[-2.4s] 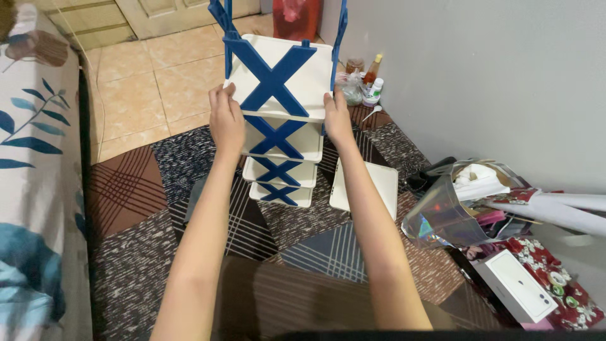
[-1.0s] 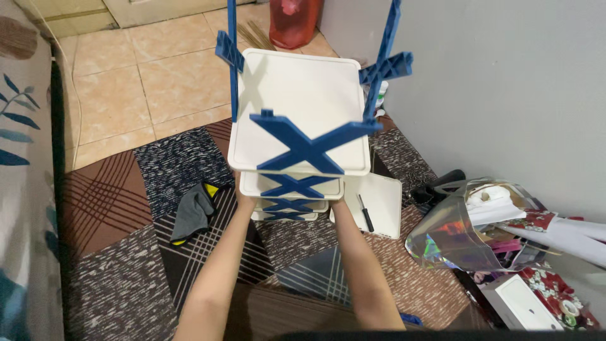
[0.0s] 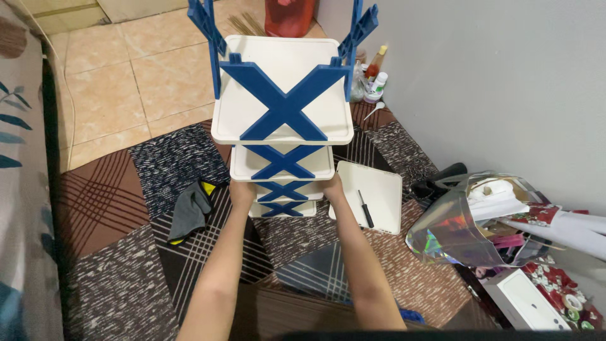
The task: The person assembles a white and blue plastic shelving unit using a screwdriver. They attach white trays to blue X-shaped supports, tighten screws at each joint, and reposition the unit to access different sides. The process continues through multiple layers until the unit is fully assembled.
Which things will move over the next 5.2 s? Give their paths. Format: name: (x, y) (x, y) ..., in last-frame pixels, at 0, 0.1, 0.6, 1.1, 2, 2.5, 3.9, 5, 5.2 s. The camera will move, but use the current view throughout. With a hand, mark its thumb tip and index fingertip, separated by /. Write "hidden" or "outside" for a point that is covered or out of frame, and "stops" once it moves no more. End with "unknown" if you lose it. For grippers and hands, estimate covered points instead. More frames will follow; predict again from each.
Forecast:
white and blue shelving unit: (282, 133) (276, 132) (264, 137) (269, 134) (273, 131) (272, 122) (273, 127) (278, 131) (277, 131)
left hand: (248, 178)/(248, 169) (247, 182)/(247, 171) (245, 180)/(245, 174) (246, 179)/(243, 168) (261, 193)/(245, 183) (249, 184)/(237, 174) (292, 196)/(295, 177) (297, 200)/(298, 181) (296, 198)/(297, 181)
right hand: (312, 174)/(316, 167) (313, 170)/(318, 165) (312, 167)/(317, 163) (321, 164)/(319, 159) (308, 186)/(306, 173) (295, 183)/(296, 174) (297, 191)/(296, 184) (329, 175)/(326, 171) (326, 172)/(321, 165)

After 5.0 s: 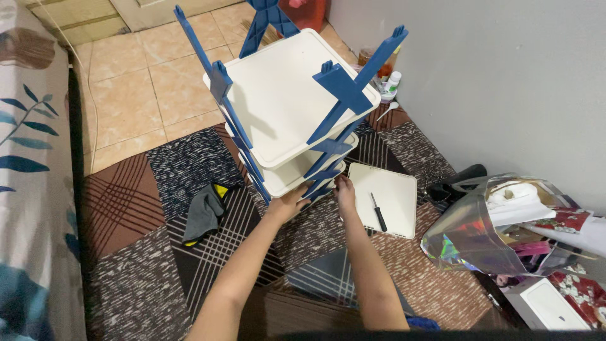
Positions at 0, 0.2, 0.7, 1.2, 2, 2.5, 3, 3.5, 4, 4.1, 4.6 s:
white and blue shelving unit: (291, 133) (289, 132) (291, 130) (291, 132) (293, 130) (292, 131) (294, 131) (296, 130) (301, 127) (299, 122) (293, 122)
left hand: (309, 202)/(310, 183) (309, 200)/(310, 183) (309, 195)/(308, 181) (309, 197)/(310, 183) (310, 197)/(310, 183) (310, 197)/(310, 183) (308, 197)/(310, 182) (300, 202)/(309, 184) (285, 191)/(303, 180) (283, 190)/(300, 179) (276, 198)/(275, 172)
right hand: (342, 176)/(339, 172) (339, 173)/(334, 167) (337, 174)/(335, 171) (337, 176)/(335, 169) (336, 179)/(335, 171) (337, 179)/(335, 170) (342, 175)/(337, 170) (345, 171)/(335, 173) (340, 171)/(330, 173) (338, 172)/(329, 175) (323, 183)/(314, 192)

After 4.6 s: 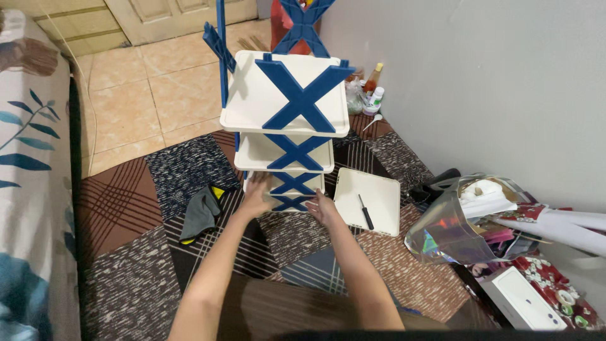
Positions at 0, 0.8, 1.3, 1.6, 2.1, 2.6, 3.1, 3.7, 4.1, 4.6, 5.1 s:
black-handled screwdriver: (365, 212) (365, 212) (365, 212) (365, 212) (365, 212) (365, 212) (365, 212) (365, 212) (366, 201) (372, 184) (362, 120)
left hand: (272, 199)/(271, 174) (296, 121)/(272, 110) (302, 122)/(279, 110) (295, 120)/(274, 109) (287, 119)/(268, 107) (279, 141)/(268, 94) (280, 139)/(265, 96) (285, 147)/(270, 101) (274, 150)/(256, 103) (279, 144)/(260, 101) (284, 139)/(264, 99)
right hand: (316, 184)/(307, 193) (308, 82)/(299, 84) (325, 89)/(315, 94) (310, 89)/(303, 91) (301, 79)/(294, 85) (280, 91)/(278, 94) (278, 96)/(279, 92) (367, 178)/(370, 177) (366, 205)/(374, 200) (370, 182)/(376, 181) (365, 129)/(368, 115)

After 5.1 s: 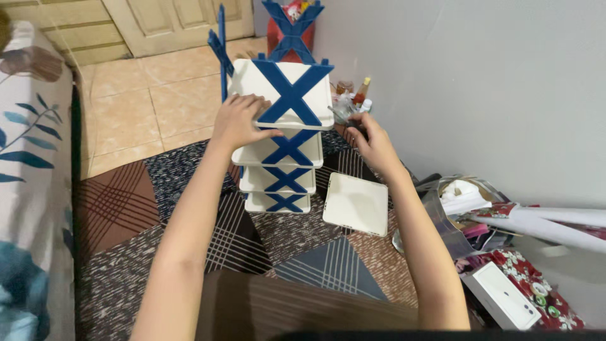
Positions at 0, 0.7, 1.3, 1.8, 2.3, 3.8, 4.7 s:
black-handled screwdriver: (347, 120) (301, 130) (298, 124) (296, 124) (298, 122) stops
left hand: (282, 137)/(266, 104) (279, 118)/(280, 106) (242, 112)/(214, 92) (245, 114)/(233, 91) (245, 111)/(232, 81) (269, 114)/(269, 104) (269, 114)/(268, 103)
right hand: (349, 129)/(352, 118) (302, 136)/(299, 128) (303, 129)/(296, 124) (301, 132)/(297, 125) (301, 128)/(299, 124) (297, 128)/(292, 120) (296, 127)/(293, 120)

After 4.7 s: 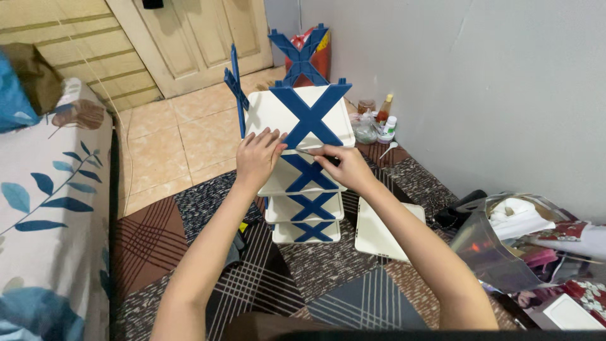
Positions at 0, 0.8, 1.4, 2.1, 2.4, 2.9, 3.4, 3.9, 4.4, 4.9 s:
black-handled screwdriver: (320, 155) (320, 153) (319, 155) (320, 158) (318, 157) (319, 156) (319, 161) (321, 161) (318, 169) (311, 159)
right hand: (316, 159)/(312, 152) (314, 157)/(312, 154) (314, 158)/(312, 153) (317, 161)/(314, 155) (314, 160)/(311, 155) (314, 160)/(314, 154) (314, 165)/(313, 157) (315, 164)/(315, 159) (315, 172)/(312, 165) (313, 166)/(314, 160)

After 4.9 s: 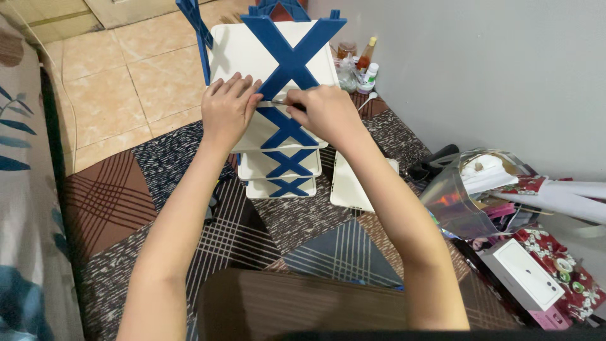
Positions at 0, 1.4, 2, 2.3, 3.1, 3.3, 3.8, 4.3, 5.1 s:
black-handled screwdriver: (287, 103) (301, 103) (374, 97) (370, 100) (357, 98) (360, 97) (357, 94) (354, 98) (351, 97)
left hand: (260, 94)/(259, 83) (255, 97)/(257, 86) (253, 111)/(243, 91) (282, 106)/(267, 83) (301, 79)/(307, 69) (306, 52)/(319, 73) (307, 51)/(319, 70) (299, 50)/(312, 70) (295, 48)/(308, 71)
right hand: (289, 111)/(291, 104) (293, 108)/(295, 103) (369, 100)/(374, 94) (368, 107)/(367, 94) (358, 106)/(356, 98) (358, 103)/(356, 97) (360, 101)/(355, 93) (354, 107)/(351, 95) (352, 103)/(350, 96)

